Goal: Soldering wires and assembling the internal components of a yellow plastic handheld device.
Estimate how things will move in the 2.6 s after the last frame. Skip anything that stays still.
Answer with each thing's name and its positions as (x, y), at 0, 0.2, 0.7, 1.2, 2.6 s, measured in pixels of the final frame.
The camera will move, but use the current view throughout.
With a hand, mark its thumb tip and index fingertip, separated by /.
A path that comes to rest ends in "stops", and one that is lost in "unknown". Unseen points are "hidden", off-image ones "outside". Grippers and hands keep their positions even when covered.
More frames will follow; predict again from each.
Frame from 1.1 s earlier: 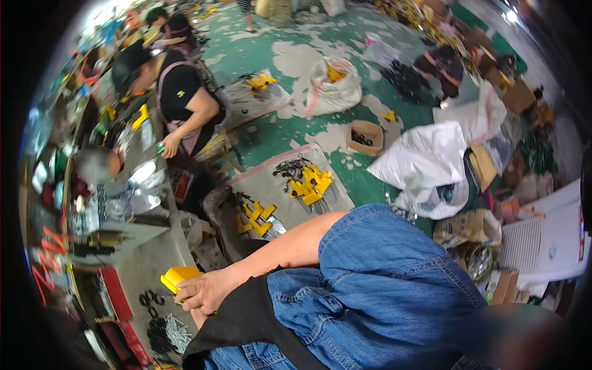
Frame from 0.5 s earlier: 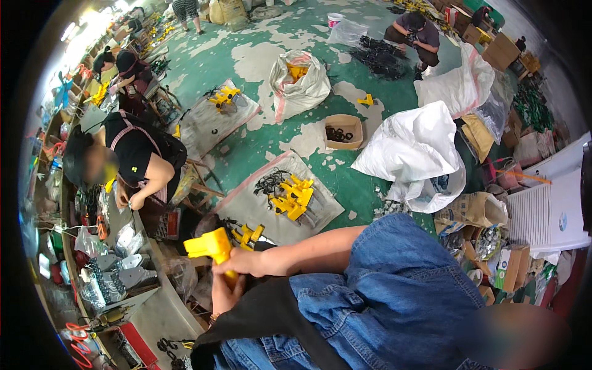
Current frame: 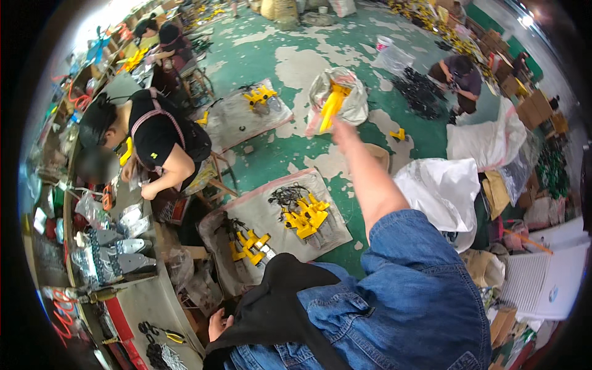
yellow plastic device housing: (331, 106) (346, 82) hidden hidden hidden
left hand: (233, 314)/(222, 304) (230, 325)/(223, 319) outside outside outside
right hand: (334, 123)/(335, 127) (321, 140)/(326, 141) (297, 244)/(292, 239) (217, 297)/(214, 291) outside

